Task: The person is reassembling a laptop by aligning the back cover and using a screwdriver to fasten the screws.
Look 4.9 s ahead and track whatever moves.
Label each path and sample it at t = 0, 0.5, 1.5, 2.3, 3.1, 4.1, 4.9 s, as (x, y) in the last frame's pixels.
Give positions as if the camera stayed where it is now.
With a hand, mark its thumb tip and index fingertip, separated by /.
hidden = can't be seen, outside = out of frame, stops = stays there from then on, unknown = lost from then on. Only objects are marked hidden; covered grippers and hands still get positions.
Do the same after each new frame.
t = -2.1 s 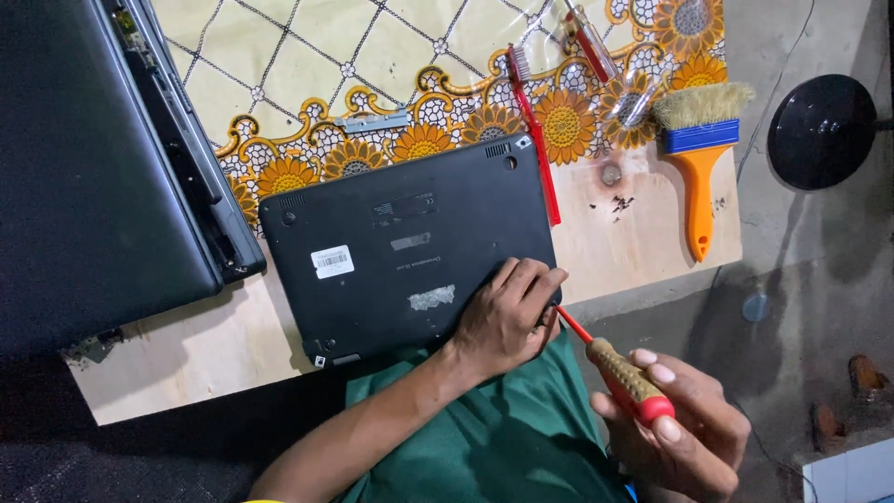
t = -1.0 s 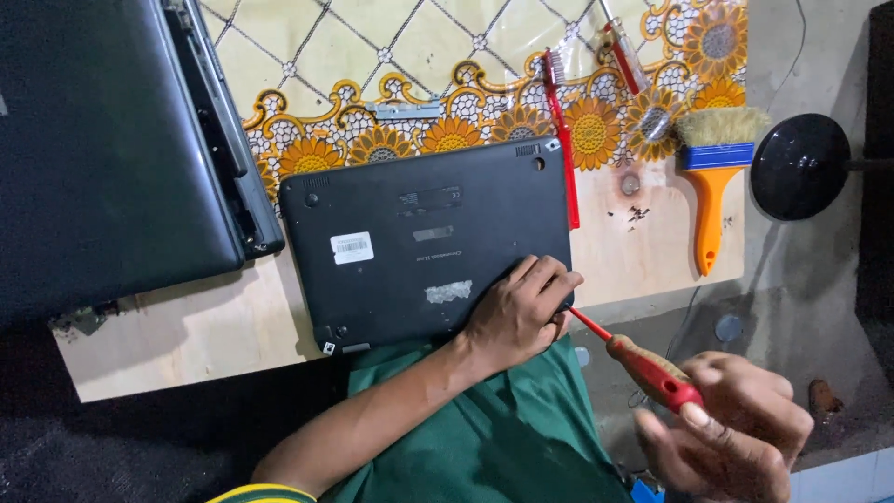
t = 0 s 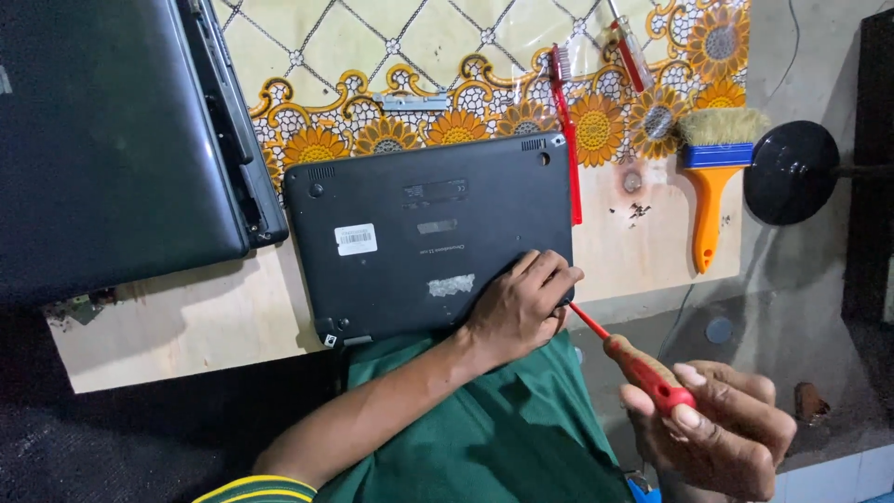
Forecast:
red screwdriver with tan grip: (636, 363) (646, 357) (643, 362) (627, 359) (683, 372) (677, 231) (623, 251)
left hand: (555, 303)/(577, 277) (551, 302)/(575, 279) (550, 303)/(577, 280) (541, 295)/(577, 280) (557, 302)/(560, 302) (563, 301)/(563, 306) (556, 265)/(558, 243)
right hand: (619, 379)/(681, 413) (652, 378)/(712, 412) (649, 377)/(717, 418) (643, 411)/(669, 396) (707, 385)/(742, 395) (658, 215)/(660, 206) (592, 242)/(590, 236)

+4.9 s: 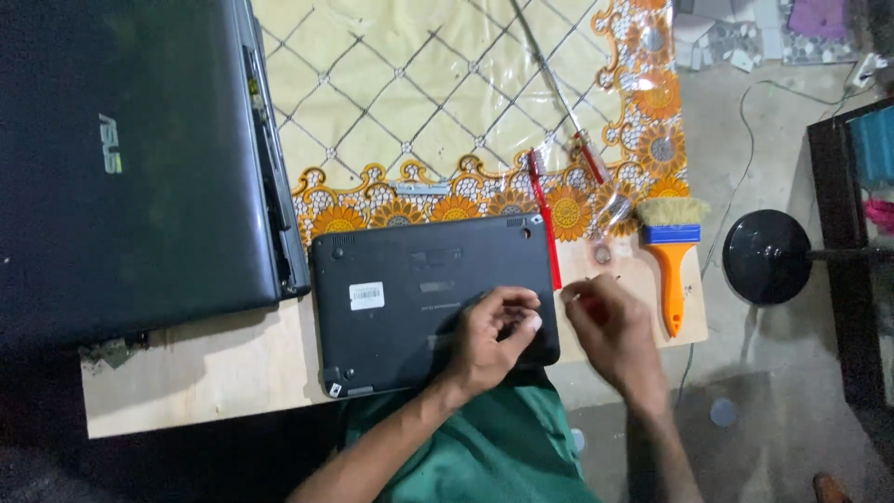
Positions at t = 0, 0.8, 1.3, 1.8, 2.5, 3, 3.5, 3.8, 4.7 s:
red screwdriver with tan grip: (592, 307) (545, 358) (591, 348) (607, 343) (578, 364) (596, 327) (568, 317) (548, 323) (554, 329)
tiny black screw: hidden hidden hidden (498, 309) (507, 303) (515, 298) (500, 293) (494, 290) (488, 294)
left hand: (536, 319)/(538, 300) (510, 328)/(511, 317) (503, 314)/(508, 307) (501, 315)/(500, 302) (506, 336)/(514, 332) (460, 301)/(470, 300) (439, 287)/(447, 285) stops
right hand: (566, 300)/(565, 295) (512, 344)/(506, 329) (590, 363)/(667, 328) (615, 362)/(705, 357) (572, 390)/(641, 370) (595, 344)/(666, 344) (564, 335)/(623, 330) (569, 356)/(586, 346) (556, 342)/(608, 362)

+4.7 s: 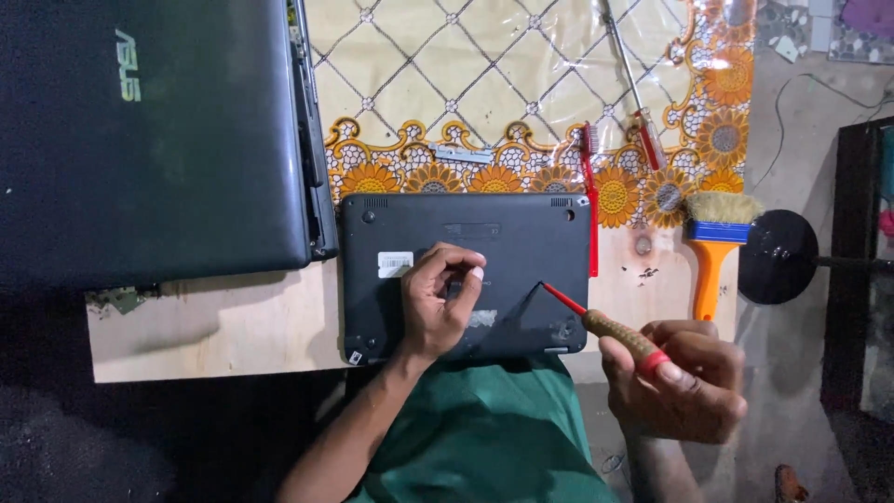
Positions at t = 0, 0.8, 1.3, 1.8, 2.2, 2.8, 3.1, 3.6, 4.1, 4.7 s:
red screwdriver with tan grip: (609, 328) (617, 324) (624, 321) (606, 330) (609, 350) (610, 356) (590, 377) (599, 362) (609, 353) (623, 340)
left hand: (474, 269)/(482, 265) (422, 253)/(416, 249) (450, 253)/(448, 243) (545, 214)/(551, 208) (593, 186)/(603, 173) (592, 189)/(604, 171) (592, 188)/(604, 172) (600, 185)/(606, 178) (595, 188)/(598, 181) (600, 190)/(597, 188)
right hand: (608, 341)/(671, 372) (633, 337)/(689, 368) (621, 343)/(687, 361) (651, 375)/(646, 338) (636, 387)/(667, 354) (652, 391)/(680, 358) (652, 418)/(645, 383) (666, 415)/(656, 367) (665, 397)/(658, 354) (660, 389)/(666, 337)

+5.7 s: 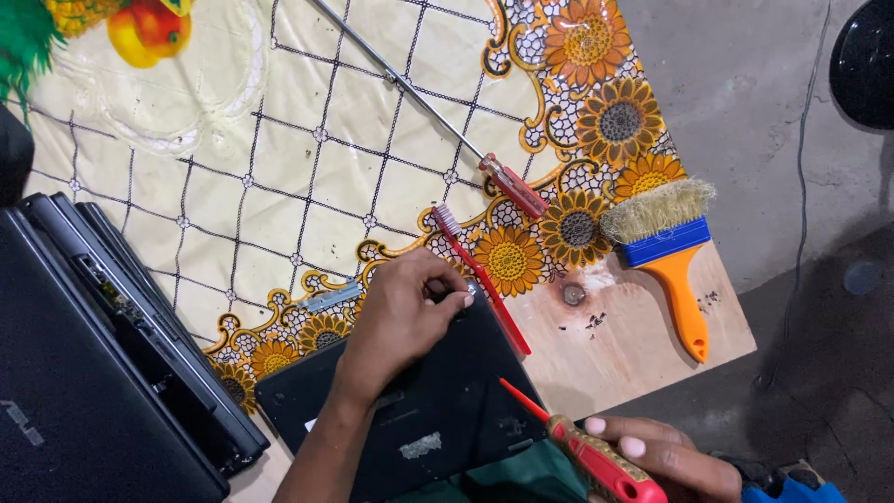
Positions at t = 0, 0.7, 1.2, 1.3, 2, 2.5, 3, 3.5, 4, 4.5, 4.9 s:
red screwdriver with tan grip: (578, 443) outside outside outside (570, 477) (500, 414) (481, 408) (452, 428) (427, 443) (429, 438) (424, 443)
left hand: (468, 296)/(467, 296) (460, 292)/(459, 297) (461, 308)/(462, 300) (463, 303)/(462, 296) (473, 301)/(458, 300) (459, 309)/(462, 302) (459, 313)/(465, 300) (472, 312)/(461, 284) stops
right hand: (628, 499)/(624, 437) outside outside outside outside (517, 423)/(578, 464) (495, 406)/(541, 461) (450, 432)/(500, 454) (445, 444)/(464, 467) (446, 435)/(460, 473) (424, 452)/(468, 464)

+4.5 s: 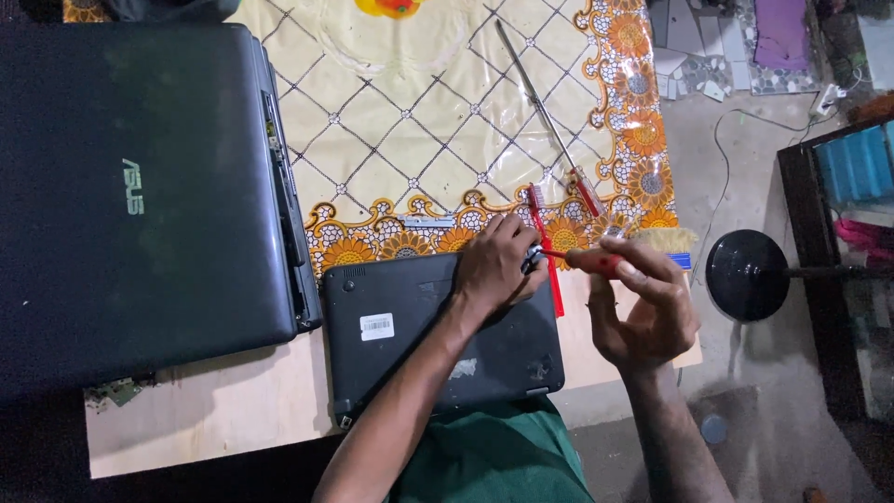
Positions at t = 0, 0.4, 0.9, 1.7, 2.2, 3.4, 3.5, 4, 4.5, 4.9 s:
right hand: (591, 264)/(612, 274) (587, 260)/(619, 269) (578, 255)/(623, 259) (590, 273)/(608, 261) (591, 259)/(618, 269) (588, 273)/(631, 269) (582, 272)/(631, 269) (602, 257)/(634, 260) (592, 253)/(623, 254) (570, 265)/(601, 249)

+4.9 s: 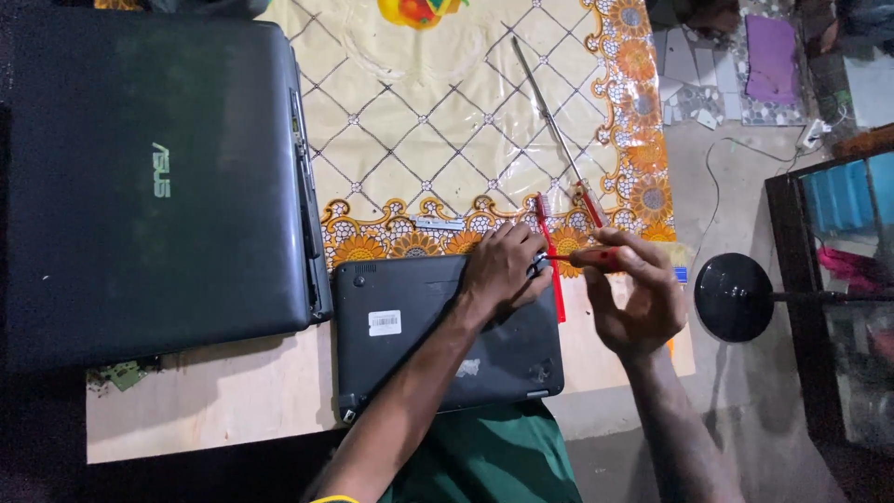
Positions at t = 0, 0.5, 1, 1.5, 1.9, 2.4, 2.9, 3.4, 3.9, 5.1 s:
red screwdriver with tan grip: (587, 258) (642, 261) (648, 323) (629, 333) (620, 329) (612, 325) (574, 317) (555, 317) (466, 315) (442, 288)
left hand: (545, 269)/(542, 251) (550, 269)/(543, 247) (545, 270)/(542, 252) (545, 270)/(543, 253) (546, 270)/(543, 252) (535, 278)/(530, 254) (350, 370)/(333, 337) (358, 374)/(335, 341) (364, 377)/(346, 347) (336, 348)/(337, 337)
right hand: (582, 267)/(614, 251) (666, 265)/(713, 266) (632, 317)/(630, 308) (611, 325)/(612, 322) (603, 322)/(608, 319) (601, 319)/(609, 322) (551, 307)/(552, 304) (529, 305)/(528, 300) (438, 316)/(435, 311) (363, 280)/(357, 294)

